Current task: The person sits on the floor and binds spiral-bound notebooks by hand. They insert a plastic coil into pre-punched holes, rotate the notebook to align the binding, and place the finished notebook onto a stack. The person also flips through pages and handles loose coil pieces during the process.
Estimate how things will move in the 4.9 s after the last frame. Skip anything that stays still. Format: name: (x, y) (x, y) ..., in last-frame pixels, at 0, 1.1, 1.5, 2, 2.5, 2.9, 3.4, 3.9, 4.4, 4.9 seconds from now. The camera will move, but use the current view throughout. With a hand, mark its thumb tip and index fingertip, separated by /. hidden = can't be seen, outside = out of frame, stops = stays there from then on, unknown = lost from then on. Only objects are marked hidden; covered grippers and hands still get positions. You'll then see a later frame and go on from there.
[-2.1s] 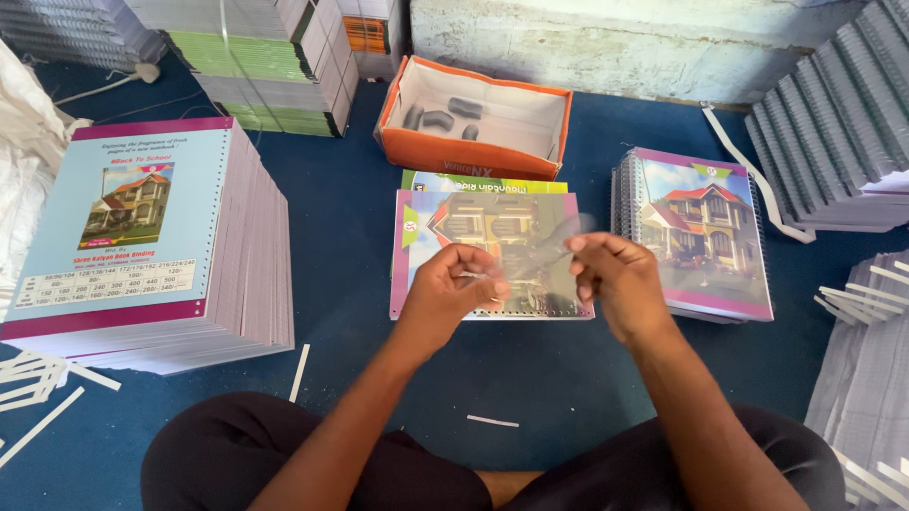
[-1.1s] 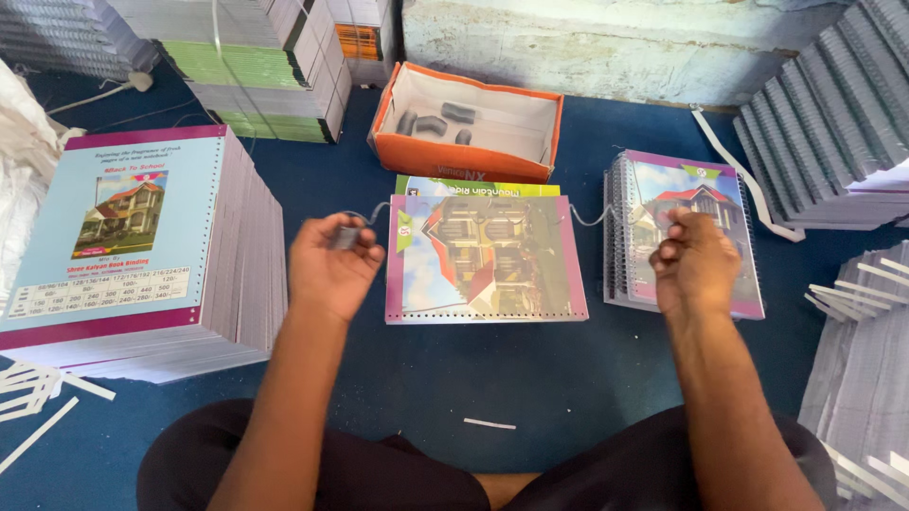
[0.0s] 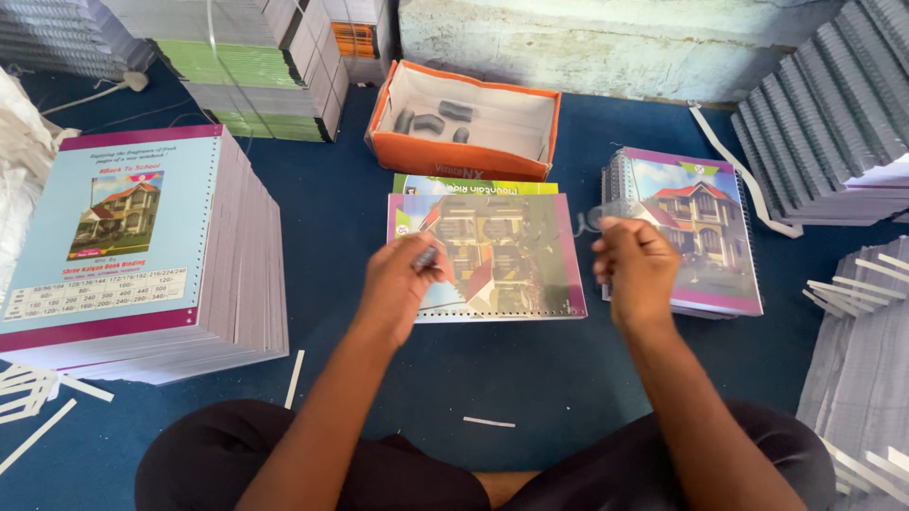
clear plastic spiral coil: (518, 230) (519, 273) (523, 265) (522, 266) (516, 263) (515, 261) (526, 232) (515, 198) (507, 208) (536, 191)
left hand: (421, 239)/(433, 244) (494, 279)/(505, 285) (495, 282)/(475, 258) (488, 274)/(491, 276) (483, 272)/(494, 274) (475, 266)/(493, 279) (392, 224)/(403, 227) (258, 195)/(274, 204) (200, 200)/(216, 201) (292, 181)/(307, 189)
right hand: (610, 223)/(604, 228) (511, 288)/(501, 269) (511, 296)/(500, 285) (522, 280)/(516, 277) (534, 274)/(528, 271) (525, 284)/(519, 275) (620, 223)/(615, 231) (748, 208)/(736, 213) (817, 216)/(808, 223) (783, 207)/(773, 212)

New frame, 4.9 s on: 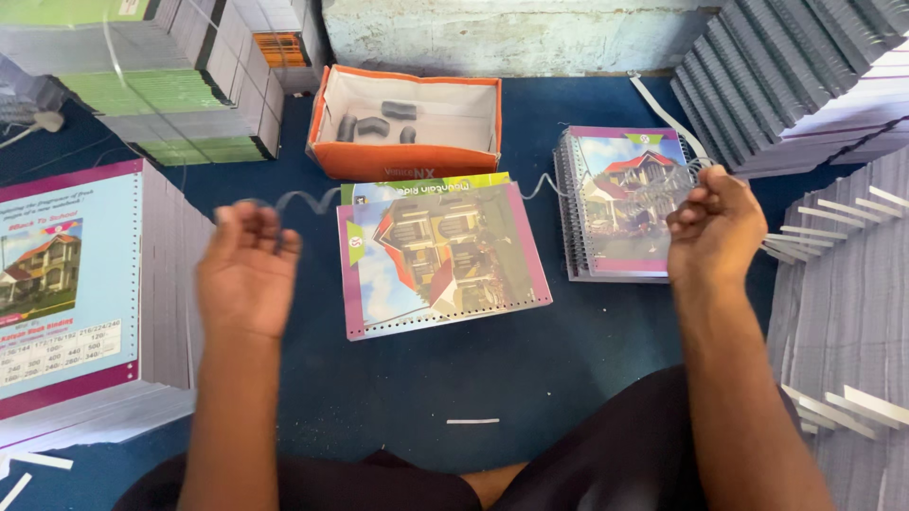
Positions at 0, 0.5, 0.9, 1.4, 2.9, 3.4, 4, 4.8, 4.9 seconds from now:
clear plastic spiral coil: (476, 189) (499, 239) (438, 306) (405, 318) (328, 366) (315, 356) (306, 357) (312, 365) (315, 362)
left hand: (219, 213)/(237, 218) (406, 256)/(415, 272) (417, 261)/(449, 262) (412, 272)/(425, 242) (321, 373)/(319, 363) (331, 373)/(329, 353) (322, 360)/(322, 357) (338, 337)/(335, 350) (340, 325)/(344, 342)
right hand: (719, 173)/(711, 178) (546, 227)/(539, 227) (449, 334)/(448, 321) (447, 317)/(437, 310) (371, 372)/(371, 359) (353, 366)/(348, 360) (343, 362)/(339, 356) (350, 352)/(348, 355) (352, 351)/(349, 354)

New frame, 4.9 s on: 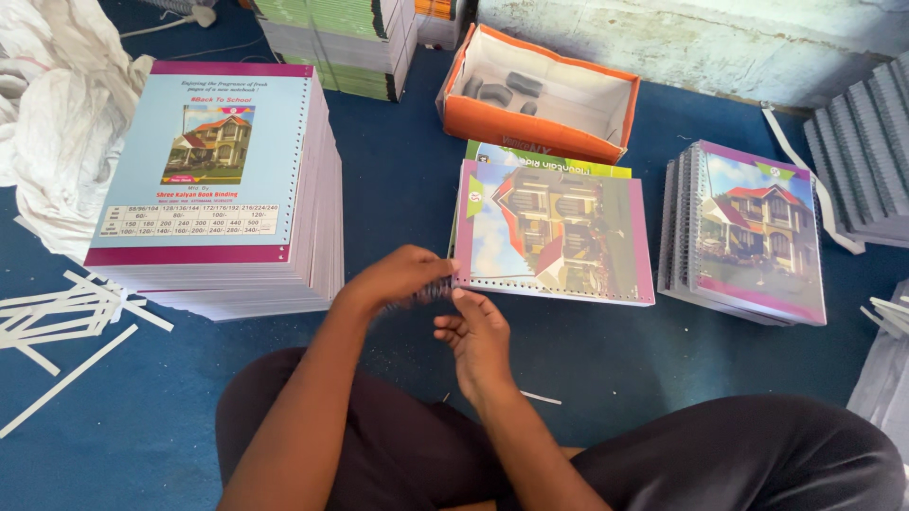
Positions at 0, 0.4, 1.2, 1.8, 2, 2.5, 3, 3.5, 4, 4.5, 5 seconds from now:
clear plastic spiral coil: (422, 294) (423, 295) (421, 299) (420, 300) (417, 303) (399, 305) stops
left hand: (455, 266)/(448, 284) (457, 268)/(454, 283) (457, 267)/(452, 286) (457, 266)/(449, 284) (458, 265)/(452, 282) (445, 289)/(445, 262) (443, 298)/(453, 260) (440, 283)/(442, 261) (446, 288)/(442, 254) (446, 285)/(443, 262) (448, 271)/(443, 272)
right hand: (460, 293)/(454, 296) (462, 291)/(454, 291) (462, 290)/(454, 293) (461, 286)/(452, 298) (462, 284)/(452, 298) (464, 273)/(450, 295) (457, 285)/(457, 301) (468, 286)/(457, 295) (469, 283)/(449, 294) (466, 281)/(448, 293) (460, 288)/(458, 284)

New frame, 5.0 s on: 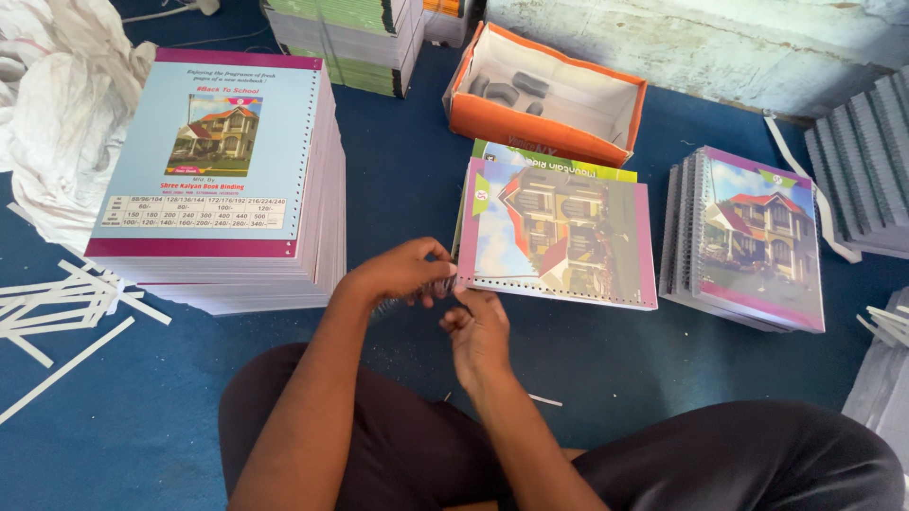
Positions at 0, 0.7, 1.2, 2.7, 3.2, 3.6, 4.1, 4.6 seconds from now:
left hand: (452, 268)/(446, 269) (447, 263)/(443, 266) (449, 285)/(447, 257) (456, 270)/(450, 265) (451, 266)/(450, 265) (453, 277)/(447, 258) (444, 300)/(448, 251) (453, 267)/(445, 267)
right hand: (464, 286)/(462, 282) (466, 286)/(461, 280) (479, 273)/(459, 287) (471, 283)/(462, 285) (470, 283)/(459, 288) (480, 272)/(462, 286) (486, 273)/(464, 282) (477, 280)/(478, 277)

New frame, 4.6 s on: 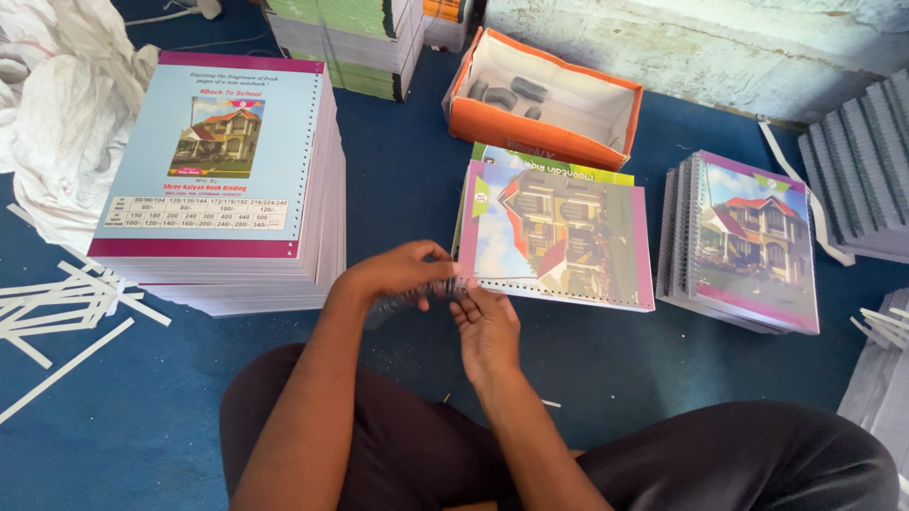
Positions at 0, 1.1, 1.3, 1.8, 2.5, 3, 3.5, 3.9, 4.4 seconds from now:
left hand: (454, 269)/(446, 269) (459, 291)/(451, 259) (452, 289)/(447, 256) (455, 286)/(445, 257) (456, 269)/(449, 265) (454, 271)/(443, 260) (447, 277)/(447, 258) (452, 288)/(448, 259) (448, 294)/(444, 250)
right hand: (477, 283)/(478, 279) (493, 277)/(470, 287) (497, 275)/(473, 288) (492, 277)/(477, 279) (477, 282)/(477, 278) (474, 282)/(475, 278) (479, 280)/(466, 283) (491, 273)/(467, 285) (499, 273)/(473, 284)

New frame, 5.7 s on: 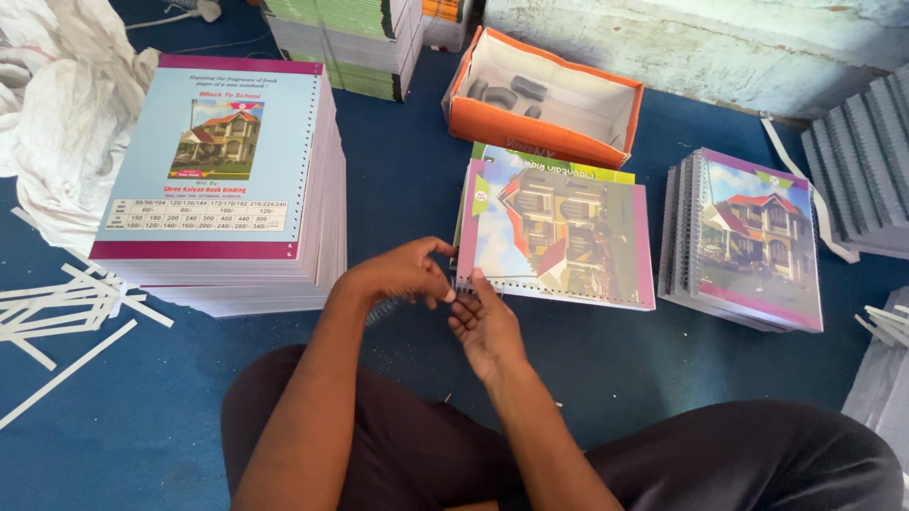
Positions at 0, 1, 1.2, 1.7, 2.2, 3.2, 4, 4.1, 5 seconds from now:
left hand: (450, 296)/(451, 255) (452, 299)/(449, 248) (454, 278)/(440, 250) (452, 278)/(440, 250) (455, 279)/(448, 260) (454, 275)/(442, 253) (453, 294)/(443, 246) (453, 279)/(445, 257) (456, 293)/(444, 245)
right hand: (478, 276)/(468, 285) (500, 272)/(474, 282) (488, 280)/(481, 273) (482, 280)/(481, 273) (482, 277)/(472, 275) (501, 271)/(477, 279) (508, 275)/(487, 278) (507, 274)/(487, 277) (490, 275)/(488, 280)

